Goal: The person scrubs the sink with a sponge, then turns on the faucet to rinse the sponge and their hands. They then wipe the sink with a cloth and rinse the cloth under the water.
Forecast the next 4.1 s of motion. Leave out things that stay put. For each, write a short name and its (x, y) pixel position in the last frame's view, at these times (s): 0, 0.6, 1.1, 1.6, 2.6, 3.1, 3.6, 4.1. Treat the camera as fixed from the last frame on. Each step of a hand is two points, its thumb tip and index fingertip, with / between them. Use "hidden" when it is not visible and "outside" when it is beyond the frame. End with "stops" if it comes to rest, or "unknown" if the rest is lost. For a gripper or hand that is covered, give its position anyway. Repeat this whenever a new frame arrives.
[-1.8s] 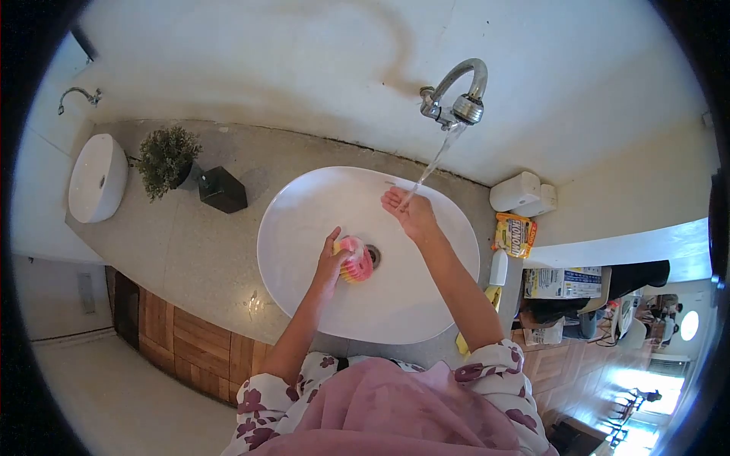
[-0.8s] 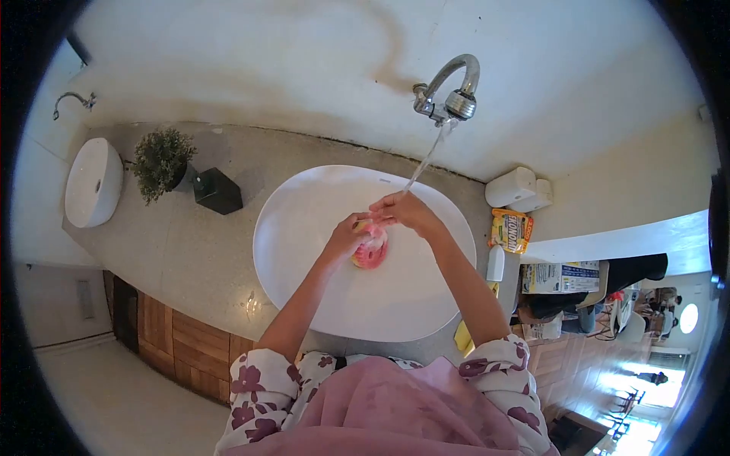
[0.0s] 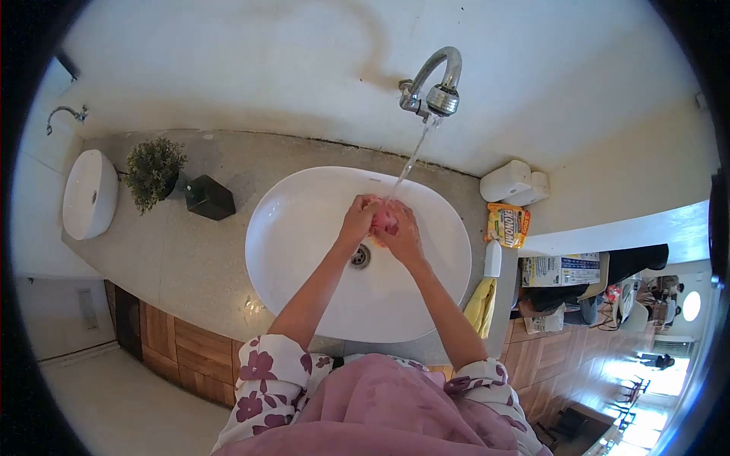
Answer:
pink and yellow smiley sponge: (384, 221) (384, 219) (386, 213) (385, 212) (390, 222) (392, 227) (397, 225) (398, 228)
left hand: (380, 203)/(378, 199) (380, 210)/(382, 197) (379, 206)/(382, 198) (376, 205)/(382, 205) (376, 206)/(381, 208) (385, 199)/(403, 203) (391, 216)/(387, 208) (392, 197)/(389, 210)
right hand: (376, 229)/(387, 200) (380, 221)/(391, 204) (384, 212)/(387, 204) (378, 203)/(383, 205) (381, 201)/(381, 212) (406, 204)/(389, 206) (420, 208)/(409, 204) (412, 218)/(408, 214)

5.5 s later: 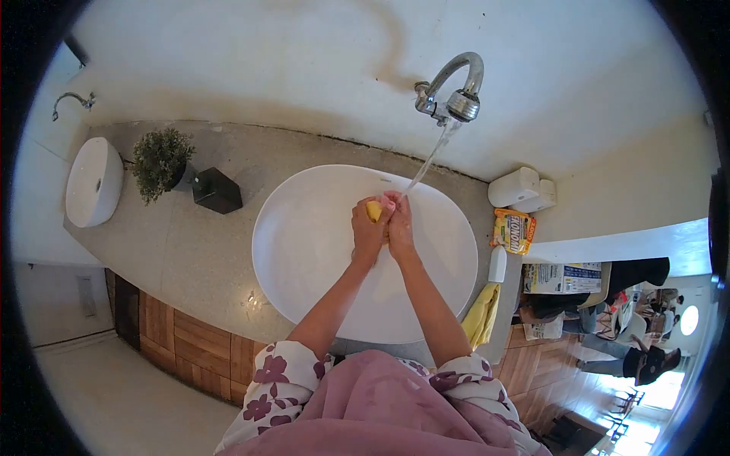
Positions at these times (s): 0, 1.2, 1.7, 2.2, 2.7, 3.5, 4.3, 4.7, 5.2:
pink and yellow smiley sponge: (378, 212) hidden (392, 242) (374, 212) (396, 225) (386, 210) hidden hidden hidden
left hand: (382, 204)/(374, 199) (389, 219)/(385, 224) (413, 207)/(399, 217) (418, 204)/(411, 198) (405, 201)/(401, 200) (386, 211)/(383, 201) (383, 213)/(387, 211) (385, 204)/(386, 206) (382, 194)/(383, 209)
right hand: (388, 199)/(382, 196) (399, 226)/(389, 231) (410, 215)/(398, 221) (412, 206)/(399, 197) (416, 208)/(403, 199) (398, 206)/(388, 203) (387, 208)/(387, 213) (392, 200)/(385, 206) (381, 204)/(384, 214)

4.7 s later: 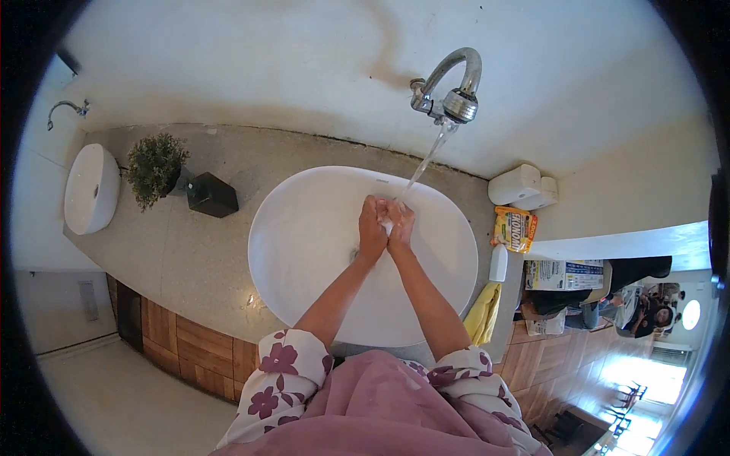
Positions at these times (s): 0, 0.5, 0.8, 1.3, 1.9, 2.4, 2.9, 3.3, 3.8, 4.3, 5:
pink and yellow smiley sponge: hidden hidden (388, 247) (411, 253) (419, 227) (415, 225) (445, 263) (485, 198) (476, 201) stops
left hand: (382, 206)/(383, 208) (378, 196)/(380, 211) (379, 206)/(381, 228) (383, 230)/(395, 235) (410, 194)/(410, 202) (393, 221)/(399, 223) (353, 252)/(352, 245) (336, 262)/(333, 261) (335, 264)/(331, 263) (339, 274)/(334, 265) (343, 281)/(338, 270)
right hand: (390, 201)/(382, 207) (378, 204)/(381, 215) (392, 224)/(390, 238) (442, 235)/(420, 230) (453, 219)/(429, 208) (442, 213)/(428, 201) (444, 263)/(449, 241) (476, 202)/(490, 186) (470, 200)/(479, 190) (397, 179)/(385, 190) (401, 186)/(385, 190)

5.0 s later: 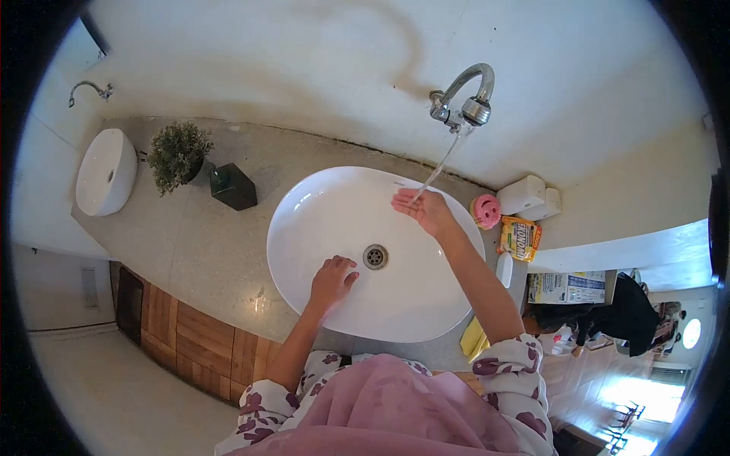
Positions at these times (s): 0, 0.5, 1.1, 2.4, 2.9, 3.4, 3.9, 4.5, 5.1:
right hand: (416, 189)/(401, 192) (398, 183)/(386, 187) (406, 177)/(390, 179) (392, 178)/(380, 185) (404, 198)/(391, 196) (445, 231)/(442, 233) (400, 186)/(390, 197) (398, 202)/(390, 206) (406, 208)/(395, 209)

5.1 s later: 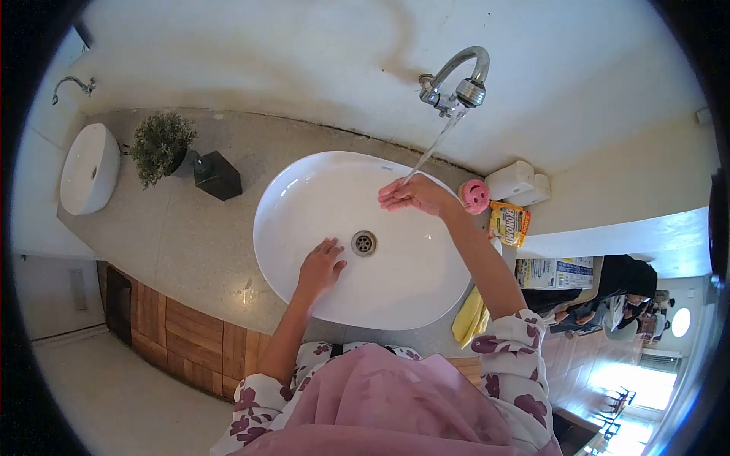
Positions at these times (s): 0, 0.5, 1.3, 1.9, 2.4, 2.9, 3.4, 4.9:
left hand: (344, 264)/(341, 249) (344, 263)/(341, 248) (343, 263)/(340, 248) (340, 261)/(345, 250) (341, 264)/(346, 250) (266, 237)/(269, 227) (252, 237)/(253, 225) (294, 224)/(303, 214)
right hand: (395, 193)/(384, 194) (397, 217)/(390, 222) (412, 178)/(404, 187) (347, 199)/(332, 201) (398, 180)/(385, 188) (300, 202)/(305, 188) (358, 339)/(345, 305) (373, 264)/(364, 264)

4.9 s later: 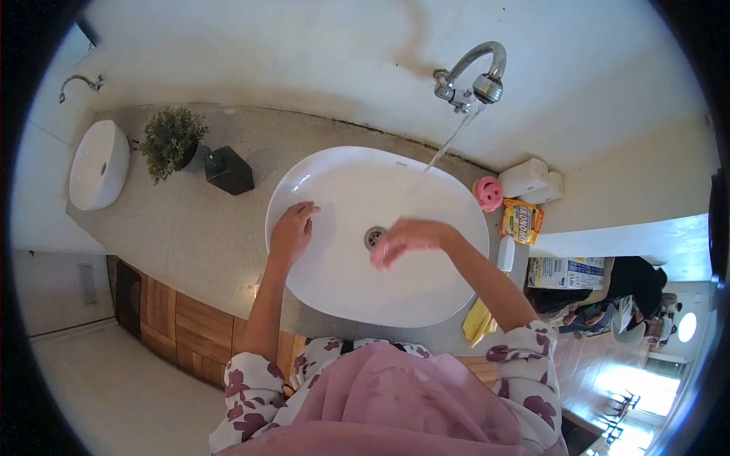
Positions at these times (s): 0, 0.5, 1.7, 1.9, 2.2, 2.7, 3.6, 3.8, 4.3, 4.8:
right hand: (387, 261)/(378, 261) (409, 171)/(394, 180) (433, 215)/(435, 200) (427, 172)/(410, 180) (411, 160)/(394, 163) (436, 250)/(436, 219) (414, 174)/(402, 173) (428, 173)/(416, 182) (438, 178)/(429, 190) (416, 265)/(415, 273)

